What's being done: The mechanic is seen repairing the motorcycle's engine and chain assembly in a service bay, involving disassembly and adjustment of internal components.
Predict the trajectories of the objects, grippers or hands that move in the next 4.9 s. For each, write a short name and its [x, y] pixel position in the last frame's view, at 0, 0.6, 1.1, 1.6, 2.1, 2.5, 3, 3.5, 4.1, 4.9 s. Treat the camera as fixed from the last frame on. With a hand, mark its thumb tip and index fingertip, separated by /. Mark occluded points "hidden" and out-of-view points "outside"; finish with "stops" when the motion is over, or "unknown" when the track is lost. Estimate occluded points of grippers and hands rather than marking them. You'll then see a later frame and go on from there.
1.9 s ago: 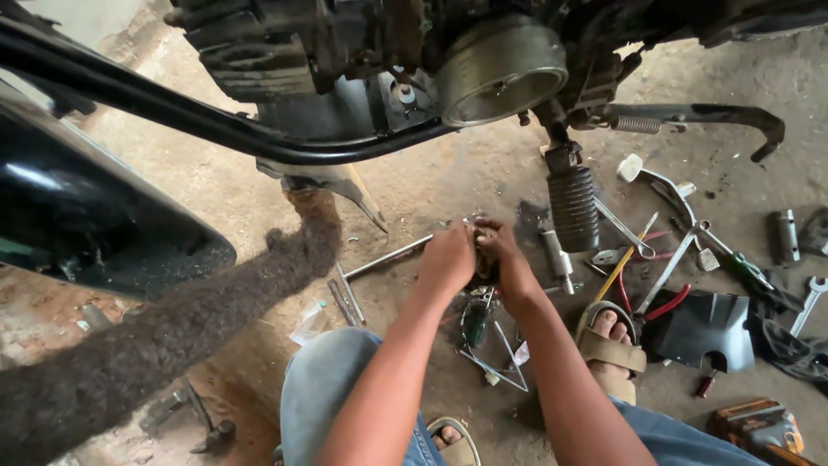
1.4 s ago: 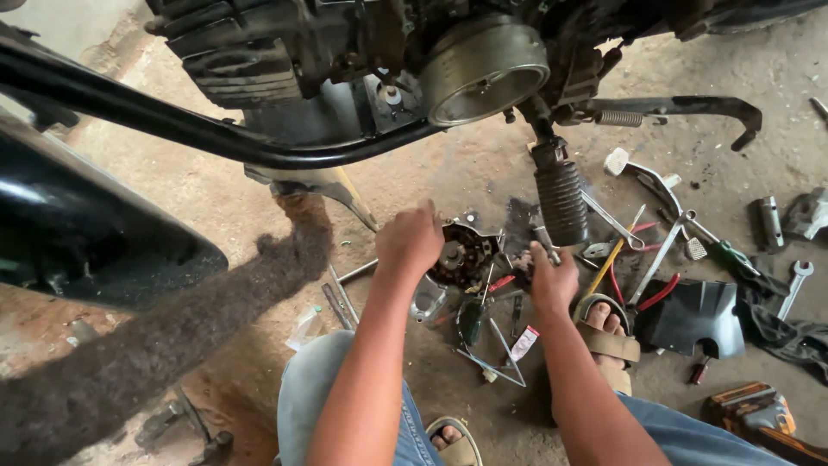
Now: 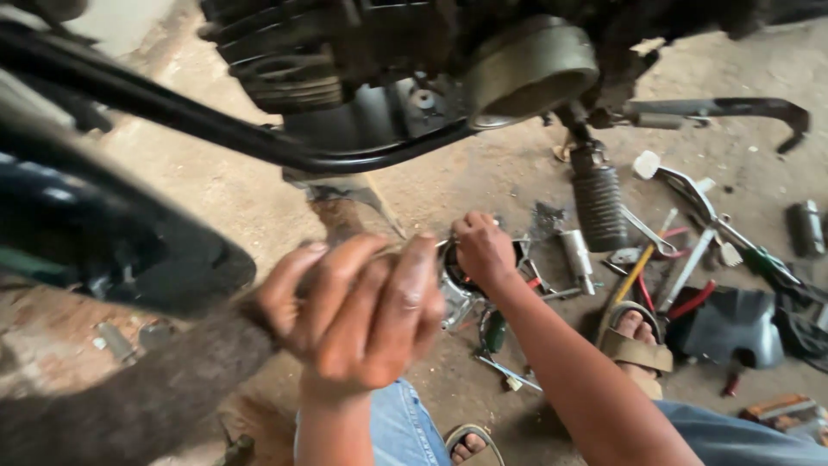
silver stator cover with copper coils: [459, 282] [477, 282] [488, 266] stops
left hand: [420, 269]/[424, 234] [414, 247]/[427, 225] [442, 197]/[422, 186] [443, 208]/[407, 197] [442, 208]/[400, 201] [438, 208]/[400, 204] [442, 211]/[402, 205] [442, 212]/[403, 207] [447, 215]/[407, 208] [448, 208]/[404, 203]
right hand: [465, 243]/[459, 233] [458, 254]/[464, 242] [583, 217]/[586, 227] [562, 267]/[572, 278] [644, 157]/[641, 169] [606, 226]/[617, 210] [609, 226]/[605, 209] [610, 225]/[611, 222] [612, 229]/[614, 216] [617, 229]/[634, 189]

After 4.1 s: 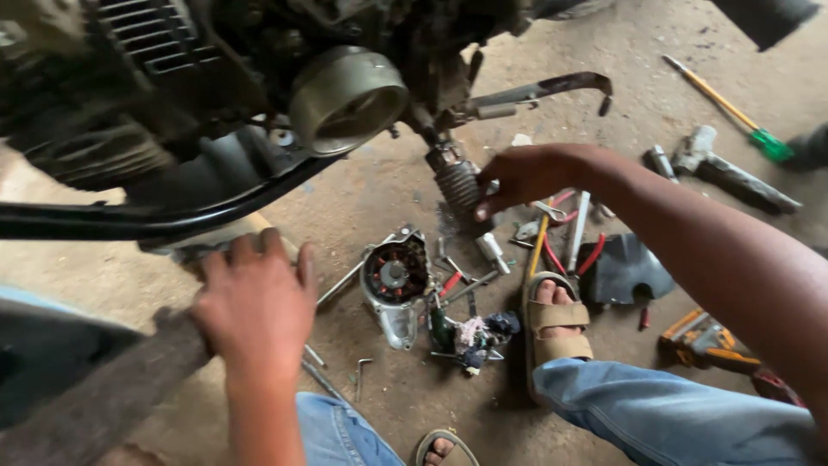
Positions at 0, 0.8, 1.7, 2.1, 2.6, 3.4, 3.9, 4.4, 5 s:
right hand: [477, 219]/[485, 205] [473, 219]/[486, 179] [471, 220]/[485, 181] [474, 219]/[493, 185] [476, 218]/[493, 187] [480, 220]/[494, 187] [480, 214]/[485, 181] [480, 212]/[477, 182] [482, 215]/[480, 187]

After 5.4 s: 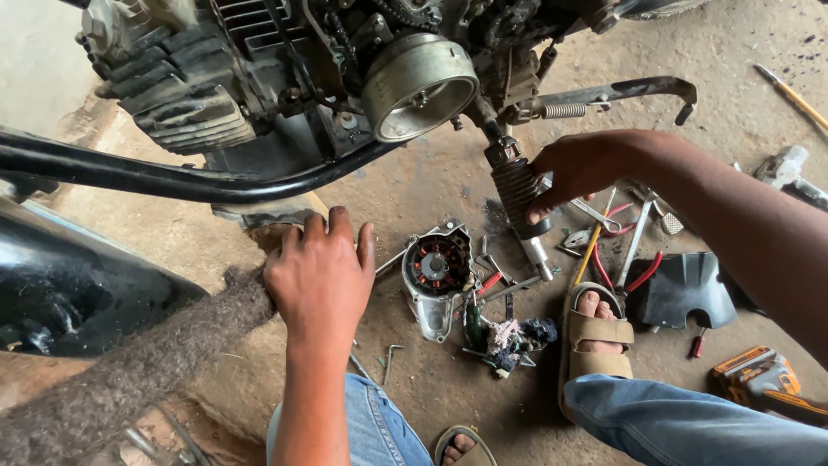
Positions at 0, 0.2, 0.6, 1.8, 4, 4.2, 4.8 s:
left hand: [367, 227]/[336, 231] [366, 230]/[334, 231] [368, 251]/[327, 242] [410, 296]/[423, 289] unknown
right hand: [531, 221]/[529, 197] [524, 220]/[524, 206] [532, 219]/[535, 208] [528, 217]/[537, 209] [533, 185]/[543, 183] [530, 173]/[546, 170] [527, 184]/[545, 173]

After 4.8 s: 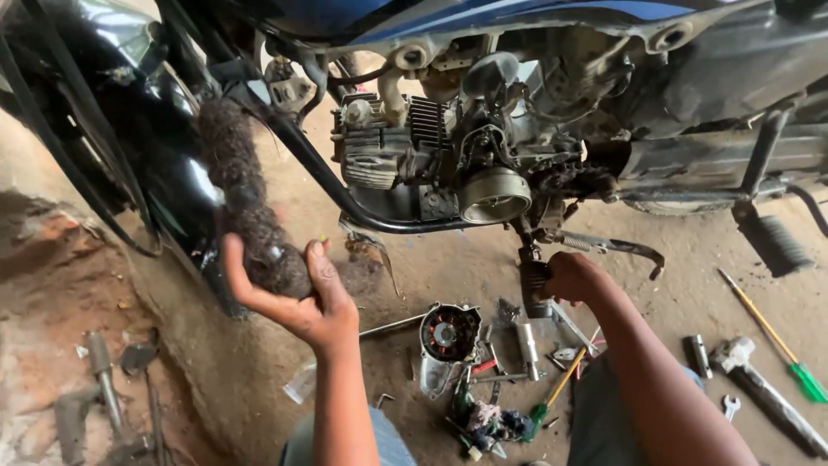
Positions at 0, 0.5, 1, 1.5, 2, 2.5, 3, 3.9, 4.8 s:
left hand: [312, 251]/[274, 234] [322, 258]/[313, 260] [322, 253]/[316, 256] [325, 256]/[321, 258] [320, 256]/[309, 256] [321, 253]/[319, 256] [332, 255]/[325, 253] [324, 254]/[313, 250] [468, 275]/[467, 271]
right hand: [541, 298]/[556, 294] [534, 303]/[547, 292] [535, 300]/[550, 283] [486, 339]/[488, 335] [516, 368]/[516, 365] [488, 342]/[494, 337] [488, 340]/[494, 336] [493, 328]/[496, 319] [490, 273]/[490, 261]

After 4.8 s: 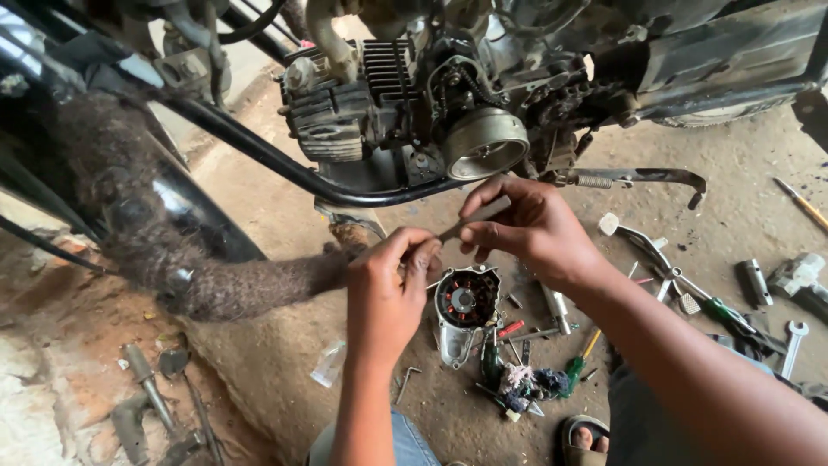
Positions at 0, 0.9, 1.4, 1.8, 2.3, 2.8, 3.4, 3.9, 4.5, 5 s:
thin flat metal scraper blade: [468, 225] [490, 62] [489, 64] [498, 68] [501, 70] [491, 71] [508, 53] [500, 55] [489, 56] [495, 41]
left hand: [436, 249]/[437, 244] [420, 73]/[414, 66] [436, 92]/[420, 58] [439, 79]/[422, 62] [442, 79]/[423, 64] [443, 72]/[423, 66] [436, 70]/[418, 65] [423, 79]/[415, 63] [426, 84]/[417, 63] [423, 88]/[417, 77]
right hand: [463, 242]/[461, 228] [472, 59]/[482, 55] [471, 61]/[481, 57] [469, 66]/[481, 61] [473, 66]/[482, 65] [472, 69]/[483, 64] [472, 51]/[485, 46] [467, 46]/[483, 49] [456, 52]/[475, 50] [467, 42]/[485, 34]

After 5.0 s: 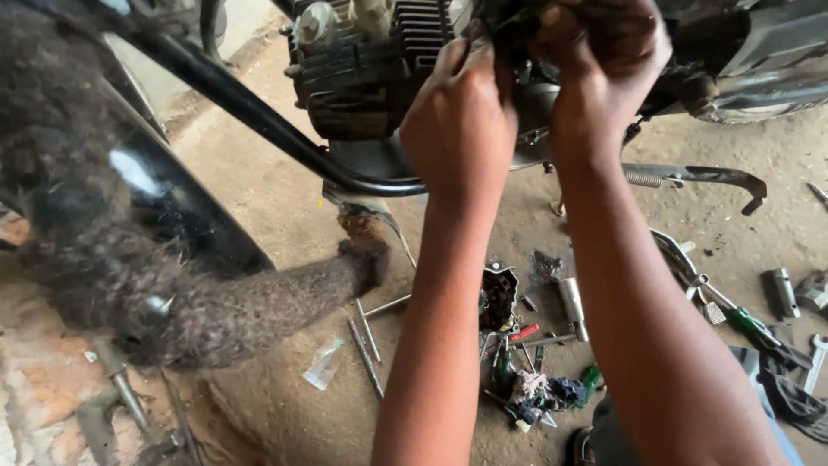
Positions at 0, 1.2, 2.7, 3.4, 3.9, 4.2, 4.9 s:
thin flat metal scraper blade: [598, 12] [588, 36] [570, 68] [560, 69] [568, 63] [559, 51] [573, 37]
small blue parts box: hidden hidden [478, 292] [441, 277] [449, 338] stops
left hand: [489, 66]/[484, 51] [492, 66]/[485, 54] [501, 286]/[510, 263] [442, 269]/[433, 251] [472, 183]/[447, 186] [476, 98]/[465, 32] [484, 116]/[462, 13]
right hand: [559, 10]/[583, 1] [555, 27]/[576, 34] [535, 64]/[547, 60] [528, 66]/[540, 62] [537, 59]/[547, 53] [528, 47]/[538, 42] [548, 29]/[561, 29]

